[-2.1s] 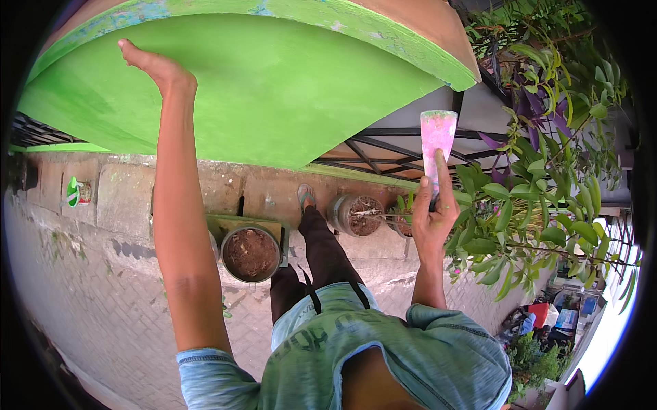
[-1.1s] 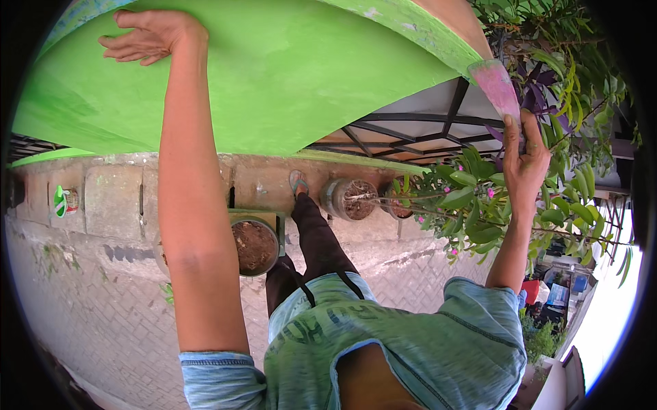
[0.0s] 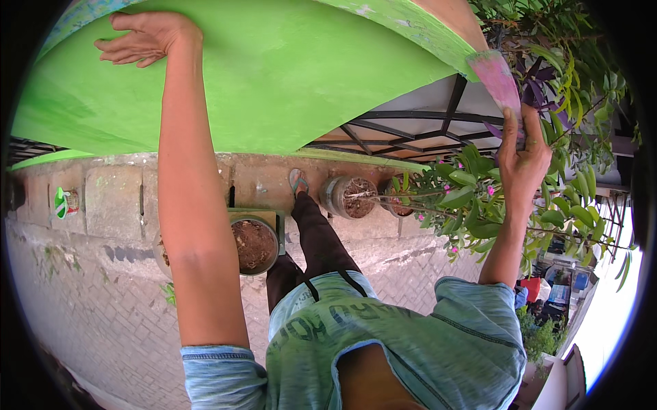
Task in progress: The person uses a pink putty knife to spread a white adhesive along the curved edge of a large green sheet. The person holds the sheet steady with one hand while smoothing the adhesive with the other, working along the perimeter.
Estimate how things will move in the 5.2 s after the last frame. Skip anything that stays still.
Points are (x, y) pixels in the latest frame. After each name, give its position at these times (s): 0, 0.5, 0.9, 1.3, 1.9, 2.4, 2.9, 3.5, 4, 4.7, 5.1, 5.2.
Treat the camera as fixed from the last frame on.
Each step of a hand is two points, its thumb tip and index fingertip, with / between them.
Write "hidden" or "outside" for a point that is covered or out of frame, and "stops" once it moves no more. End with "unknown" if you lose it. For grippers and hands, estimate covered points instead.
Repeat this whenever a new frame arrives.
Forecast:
pink putty knife with teal handle: (508, 100) (498, 85) (488, 95) (433, 40) (417, 72) (419, 73) (396, 57) (372, 45) (387, 61) (410, 37) (393, 16) outside
left hand: (105, 26)/(99, 46) (108, 26)/(103, 46) (110, 24)/(103, 45) (120, 18)/(99, 45) (122, 14)/(107, 40) (111, 26)/(100, 46) (112, 25)/(102, 46) (114, 22)/(102, 42) (114, 20)/(103, 44) outside/(108, 36) outside/(113, 29) outside/(113, 30)
right hand: (508, 112)/(512, 102) (492, 95)/(496, 83) (493, 106)/(491, 71) (446, 70)/(429, 29) (412, 81)/(415, 46) (411, 88)/(416, 51) (385, 72)/(390, 34) (362, 58)/(363, 15) (378, 73)/(374, 33) (401, 43)/(376, 0) (395, 31)/outside (368, 11)/outside

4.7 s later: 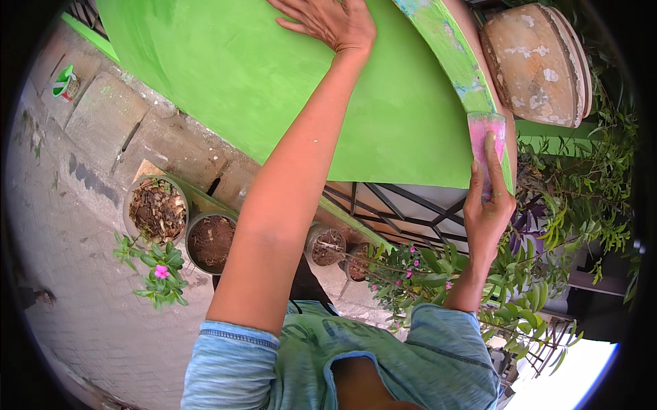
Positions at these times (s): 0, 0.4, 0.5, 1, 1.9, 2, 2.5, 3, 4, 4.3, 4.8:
pink putty knife with teal handle: (486, 161) (490, 146) (479, 108) (476, 95) (481, 94) (475, 66) (482, 45) (461, 9) (432, 12) (428, 5) (437, 24)
right hand: (476, 160)/(484, 128) (481, 153)/(487, 115) (477, 132)/(477, 90) (476, 117)/(472, 73) (471, 101)/(467, 59) (468, 83)/(461, 43) (483, 67)/(463, 35) (462, 24)/outside (437, 36)/outside (429, 21)/outside (435, 48)/outside

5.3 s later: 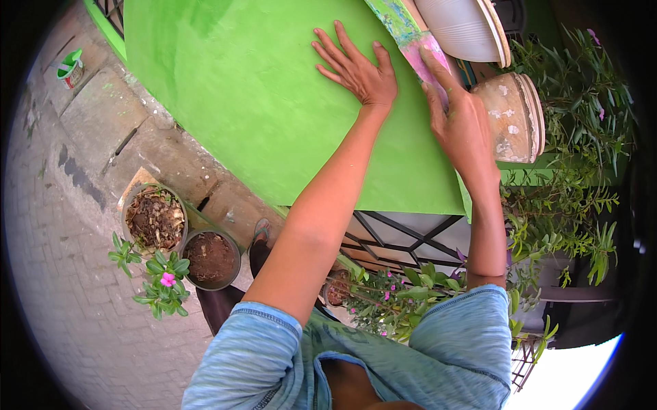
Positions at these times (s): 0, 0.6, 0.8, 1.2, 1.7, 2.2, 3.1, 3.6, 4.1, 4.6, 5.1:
pink putty knife with teal handle: (432, 74) (424, 73) (414, 44) (410, 33) (414, 45) (414, 50) (402, 19) outside (358, 103) (319, 239) (316, 255)
right hand: (429, 88)/(425, 49) (421, 91)/(419, 55) (413, 60)/(409, 24) (410, 45)/(405, 12) (411, 57)/(407, 24) (410, 63)/(409, 35) (401, 24)/outside (374, 6)/outside (365, 120)/(382, 79) (316, 250)/(322, 231) (313, 265)/(317, 246)

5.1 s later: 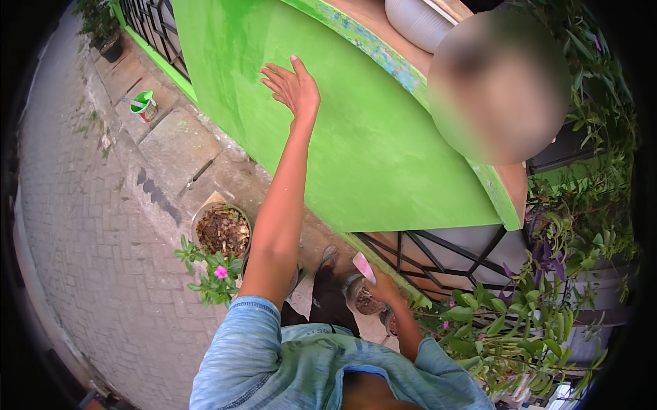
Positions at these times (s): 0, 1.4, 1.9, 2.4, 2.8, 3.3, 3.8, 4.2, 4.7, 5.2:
pink putty knife with teal handle: (368, 274) (367, 284) (402, 237) (432, 123) (441, 147) (442, 158) (441, 166) (441, 171) (439, 174) (441, 166)
left hand: (297, 52)/(270, 51) (316, 17)/(321, 29) (310, 43)/(307, 38) (378, 52)/(337, 44) (352, 39)/(358, 43) (357, 41)/(361, 40) (371, 46)/(372, 45) (372, 52)/(375, 47) (383, 60)/(382, 55) (386, 64)/(382, 56)
right hand: (363, 282)/(369, 265) (363, 290)/(371, 266) (401, 259)/(408, 220) (437, 135)/(441, 103) (442, 161)/(444, 136) (442, 172)/(444, 151) (437, 182)/(439, 159) (439, 185)/(439, 166) (438, 188)/(438, 169) (441, 177)/(448, 154)

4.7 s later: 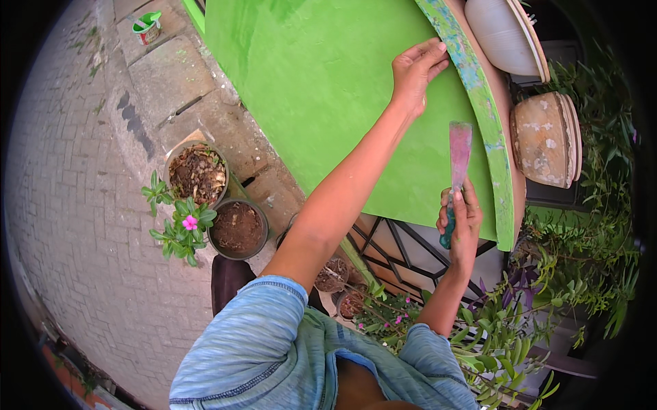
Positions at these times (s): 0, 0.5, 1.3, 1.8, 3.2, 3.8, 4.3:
pink putty knife with teal handle: (458, 175) (463, 169) (484, 213) (490, 208) (490, 201) (495, 209) (492, 197)
left hand: (444, 48)/(441, 42) (444, 52)/(441, 43) (468, 97)/(464, 90) (471, 107)/(472, 107) (432, 77)/(409, 49) (435, 80)/(415, 53) (435, 83)/(415, 53)
right hand: (456, 189)/(456, 170) (463, 180)/(470, 159) (485, 223)/(497, 201) (494, 217)/(502, 197) (493, 210)/(504, 190) (495, 216)/(509, 197) (493, 205)/(507, 188)

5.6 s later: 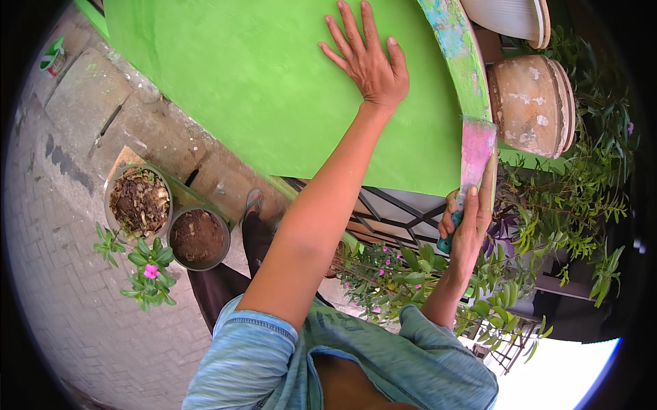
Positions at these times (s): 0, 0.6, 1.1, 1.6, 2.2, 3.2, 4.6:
pink putty knife with teal handle: (472, 174) (476, 177) (480, 181) (482, 211) (475, 219) (469, 228) (472, 224)
right hand: (474, 184)/(488, 157) (479, 188)/(489, 162) (485, 193)/(497, 168) (487, 222)/(496, 199) (477, 228)/(488, 208) (470, 236)/(481, 217) (473, 236)/(485, 218)

